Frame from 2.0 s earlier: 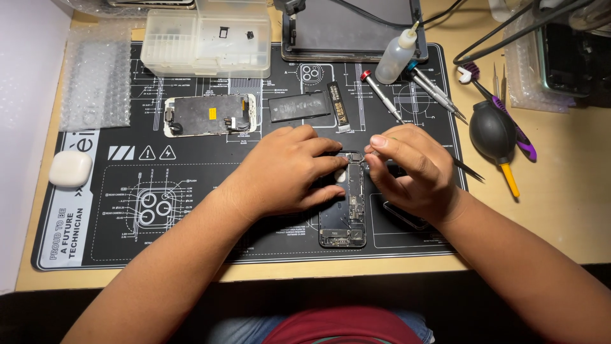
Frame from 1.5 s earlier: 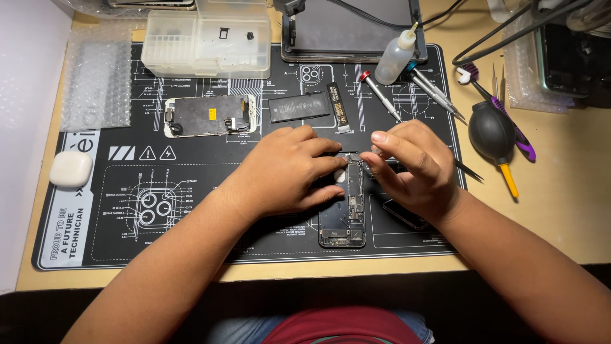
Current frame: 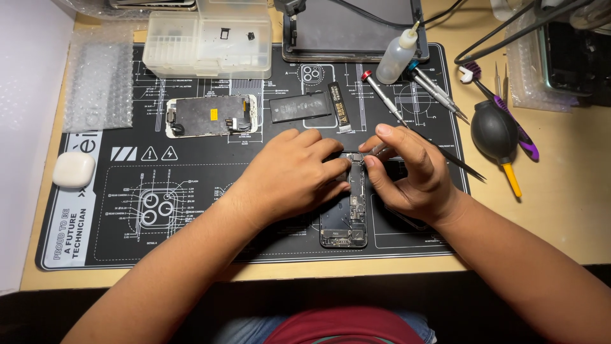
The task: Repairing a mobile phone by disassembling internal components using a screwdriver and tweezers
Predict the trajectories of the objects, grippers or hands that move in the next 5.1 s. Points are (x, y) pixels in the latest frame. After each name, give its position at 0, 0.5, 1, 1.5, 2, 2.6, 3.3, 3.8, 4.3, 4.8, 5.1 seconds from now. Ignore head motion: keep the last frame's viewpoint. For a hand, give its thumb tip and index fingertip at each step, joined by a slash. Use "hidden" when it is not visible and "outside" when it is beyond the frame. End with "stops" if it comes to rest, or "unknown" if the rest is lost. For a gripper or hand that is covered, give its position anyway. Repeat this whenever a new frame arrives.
green-capped precision screwdriver: (379, 151) (376, 151) (384, 149) (387, 148) (396, 142) (423, 128) (393, 117) (379, 123) stops
left hand: (346, 181)/(337, 165) (346, 180)/(343, 165) (321, 175)/(321, 167) (325, 176)/(322, 166) (319, 164)/(321, 148) (297, 132)/(293, 131) (250, 104)/(248, 104) (231, 109)/(228, 113) (279, 182)/(262, 184) (277, 175)/(261, 179) (270, 174)/(260, 179)
right hand: (367, 156)/(376, 128) (365, 155)/(371, 129) (374, 155)/(389, 128) (377, 154)/(395, 124) (385, 150)/(410, 116) (397, 137)/(444, 95) (390, 122)/(394, 116) (382, 122)/(391, 113) (397, 107)/(395, 101) (396, 111)/(396, 106) (404, 110)/(410, 106)

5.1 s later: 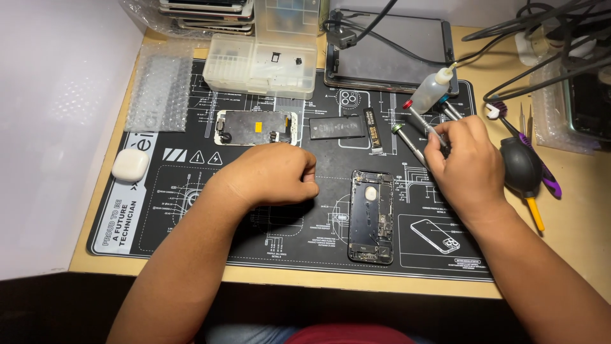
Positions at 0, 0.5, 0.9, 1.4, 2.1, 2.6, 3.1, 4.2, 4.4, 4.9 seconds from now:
red-capped precision screwdriver: (427, 126) (455, 147) (403, 125) (296, 66) (296, 70) (398, 117) (404, 132) (390, 139) stops
left hand: (309, 185)/(298, 190) (307, 186)/(299, 190) (306, 185)/(298, 189) (305, 185)/(297, 188) (313, 184)/(299, 188) (313, 174)/(307, 174) (333, 167)/(333, 160) (339, 166)/(336, 163) (336, 166)/(334, 164) (342, 168)/(337, 164)
right hand: (434, 138)/(441, 135) (441, 158)/(455, 134) (390, 123)/(393, 110) (299, 72)/(293, 62) (296, 72)/(288, 61) (394, 120)/(387, 113) (390, 136)/(422, 96) (382, 135)/(398, 106) stops

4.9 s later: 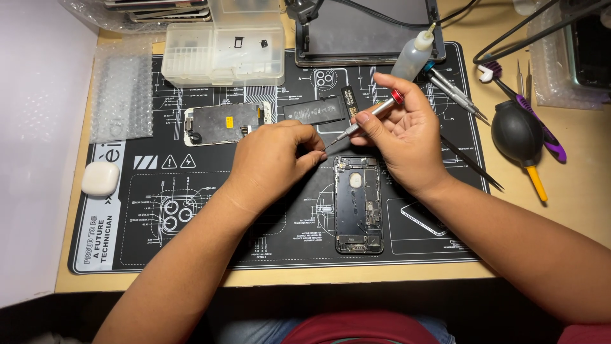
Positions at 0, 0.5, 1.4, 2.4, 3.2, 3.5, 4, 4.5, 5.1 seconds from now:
red-capped precision screwdriver: (365, 120) (365, 121) (366, 120) (371, 133) (362, 137) (361, 136) (358, 138) stops
left hand: (322, 155)/(316, 153) (321, 156)/(315, 153) (321, 157)/(316, 150) (315, 168)/(335, 160) (319, 169)/(328, 165) (319, 168)/(329, 164) (322, 160)/(321, 168) stops
right hand: (361, 117)/(377, 80) (360, 116)/(376, 79) (362, 116)/(378, 77) (361, 138)/(387, 97) (351, 140)/(372, 105) (350, 140)/(370, 109) (348, 145)/(363, 107) (345, 142)/(360, 104) (347, 150)/(359, 111)

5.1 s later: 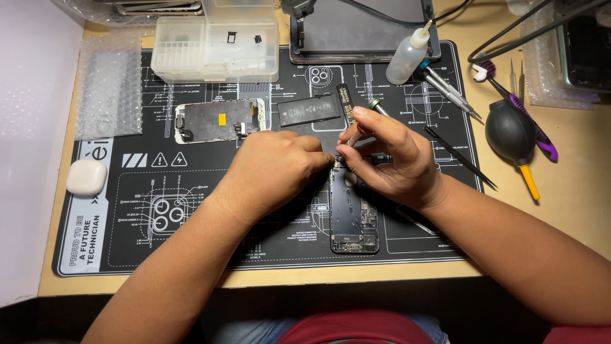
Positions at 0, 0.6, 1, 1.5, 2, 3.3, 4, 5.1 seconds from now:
right hand: (343, 148)/(355, 108) (341, 148)/(352, 105) (341, 147)/(355, 102) (340, 148)/(353, 105) (341, 147)/(351, 107) (340, 147)/(345, 110) stops

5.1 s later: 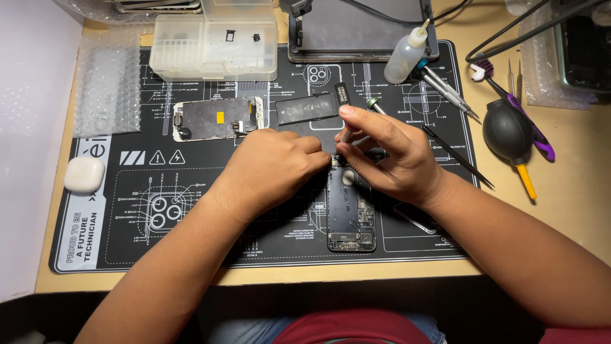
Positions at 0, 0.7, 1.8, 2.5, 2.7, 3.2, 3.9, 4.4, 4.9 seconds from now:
right hand: (341, 146)/(342, 111) (343, 143)/(343, 116) (340, 146)/(343, 112) (339, 149)/(338, 118) (340, 143)/(335, 118) (342, 146)/(341, 109) (345, 144)/(350, 107) (347, 144)/(354, 99) (350, 143)/(360, 95)

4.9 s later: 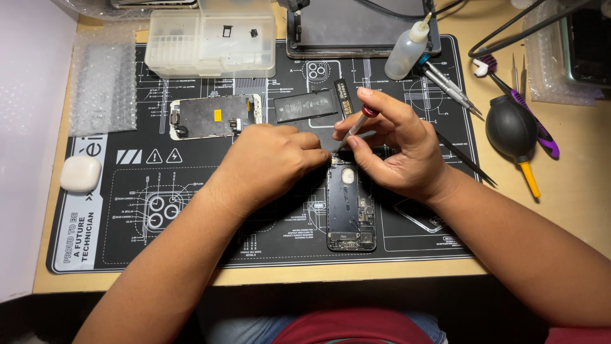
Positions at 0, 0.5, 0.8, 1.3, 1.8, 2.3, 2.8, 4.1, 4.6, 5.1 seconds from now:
red-capped precision screwdriver: (354, 129) (349, 133) (345, 138) (341, 140) (346, 132) (349, 128) (351, 125) (358, 121) (351, 129) (348, 135)
right hand: (350, 141)/(359, 91) (338, 145)/(346, 104) (335, 148)/(335, 110) (338, 142)/(334, 117) (340, 143)/(344, 105) (339, 143)/(350, 93) (348, 138)/(356, 86) (354, 131)/(372, 74) (342, 142)/(353, 93) (340, 149)/(347, 107)

